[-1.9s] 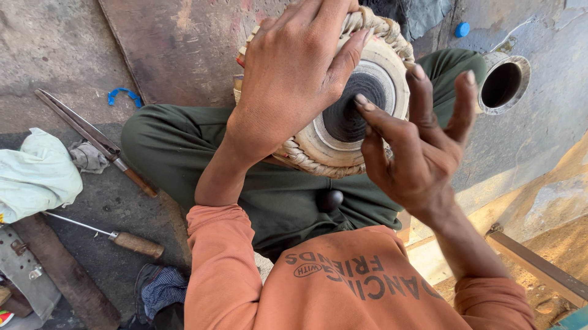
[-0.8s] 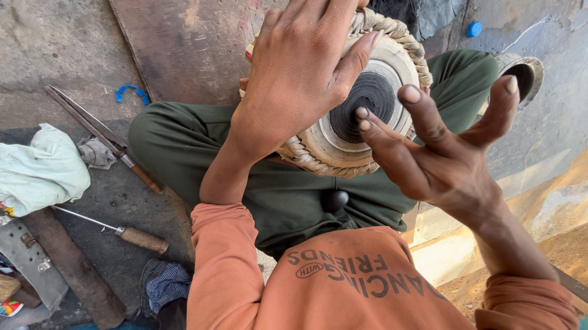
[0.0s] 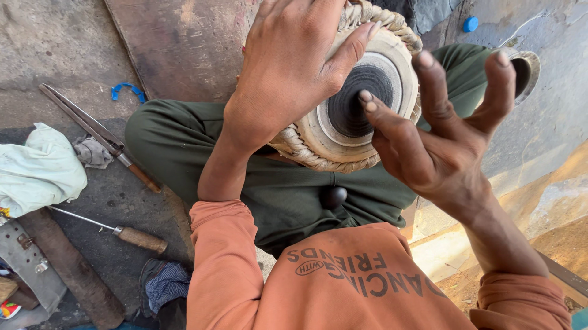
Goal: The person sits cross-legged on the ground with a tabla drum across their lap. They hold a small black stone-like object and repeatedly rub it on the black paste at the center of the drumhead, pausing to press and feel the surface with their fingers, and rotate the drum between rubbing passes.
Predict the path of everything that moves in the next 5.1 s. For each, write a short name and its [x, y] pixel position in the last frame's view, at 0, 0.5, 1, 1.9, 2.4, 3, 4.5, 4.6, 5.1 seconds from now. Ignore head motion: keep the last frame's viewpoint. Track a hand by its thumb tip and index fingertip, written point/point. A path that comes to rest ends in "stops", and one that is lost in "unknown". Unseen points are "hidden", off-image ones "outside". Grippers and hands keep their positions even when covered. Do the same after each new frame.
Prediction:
left hand: [360, 32]/[343, 7] [363, 32]/[345, 4] [366, 29]/[349, 0] [368, 27]/[343, 5] [374, 26]/[343, 15] [373, 25]/[339, 15] [348, 25]/[339, 8] [348, 25]/[329, 9] [351, 26]/[330, 6]
right hand: [392, 129]/[374, 109] [386, 128]/[371, 109] [381, 126]/[369, 108] [385, 126]/[380, 111] [386, 127]/[381, 111] [385, 121]/[375, 108] [370, 191]/[398, 123] [397, 206]/[461, 135] [401, 132]/[426, 85]

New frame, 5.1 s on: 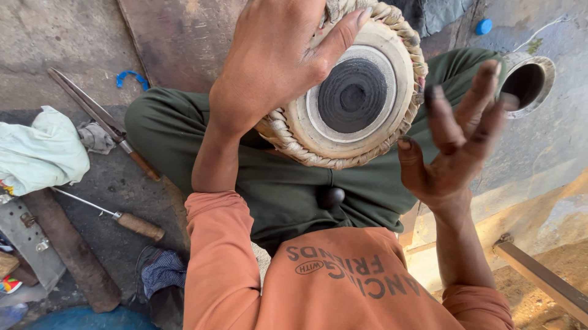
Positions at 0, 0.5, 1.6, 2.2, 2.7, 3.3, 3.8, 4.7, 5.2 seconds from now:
tabla drum: [346, 89] [350, 90] [351, 92] [350, 91] [349, 89] [344, 82] [339, 75] [332, 77] [332, 77]
left hand: [354, 22]/[334, 2] [364, 24]/[339, 11] [369, 26]/[352, 3] [364, 24]/[347, 6] [368, 20]/[339, 9] unknown
right hand: [402, 134]/[430, 87] [395, 136]/[371, 113] [400, 138]/[373, 113] [382, 134]/[367, 108] [382, 128]/[374, 100] [353, 174]/[366, 124] [342, 150]/[359, 99] [357, 120]/[431, 76] [469, 94]/[534, 88]

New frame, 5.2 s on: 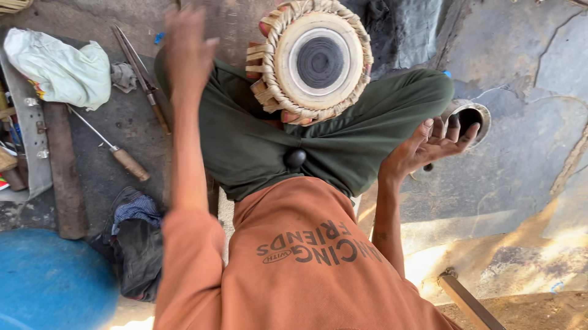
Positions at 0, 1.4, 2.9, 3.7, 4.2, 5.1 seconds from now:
thin flexible metal scraper strip: hidden hidden [370, 133] [374, 121] [363, 107] [342, 70]
left hand: [216, 37]/[203, 8] [220, 157]/[212, 142] [343, 154]/[340, 129] [349, 144]/[348, 114] [328, 121]/[340, 99] [285, 100]/[287, 77]
right hand: [427, 124]/[475, 129] [363, 142]/[398, 125] [385, 136]/[395, 119] [398, 118]/[391, 98] [396, 90]/[397, 88] [380, 88]/[387, 84]

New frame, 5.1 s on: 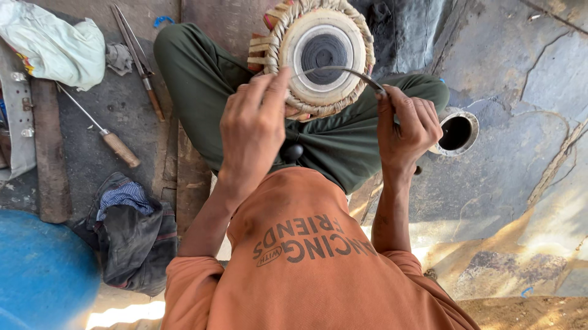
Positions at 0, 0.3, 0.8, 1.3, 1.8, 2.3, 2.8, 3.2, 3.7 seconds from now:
thin flexible metal scraper strip: [342, 69] [331, 59] [331, 54] [329, 62] [329, 66] [329, 65] [398, 70] [406, 76] [218, 50]
left hand: [284, 94]/[288, 72] [287, 78]/[280, 78] [290, 67]/[284, 69] [287, 76]/[280, 77] [285, 81]/[279, 82] [285, 81]/[278, 83] [328, 109]/[324, 111] [336, 120]/[329, 121] [214, 103]/[215, 105]
right hand: [377, 90]/[384, 86] [370, 86]/[375, 84] [365, 82]/[371, 79] [366, 87]/[372, 83] [365, 85]/[370, 83] [366, 85]/[370, 83] [365, 104]/[355, 94] [413, 88]/[402, 76] [414, 35]/[394, 38]

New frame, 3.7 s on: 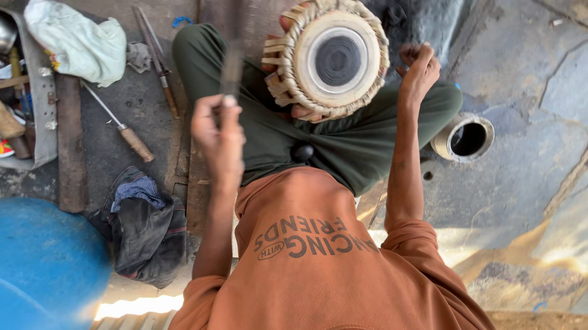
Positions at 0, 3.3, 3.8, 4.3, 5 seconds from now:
right hand: [430, 39]/[409, 42] [361, 105]/[350, 70] [367, 93]/[344, 78] [377, 77]/[410, 34] [365, 110]/[345, 82]

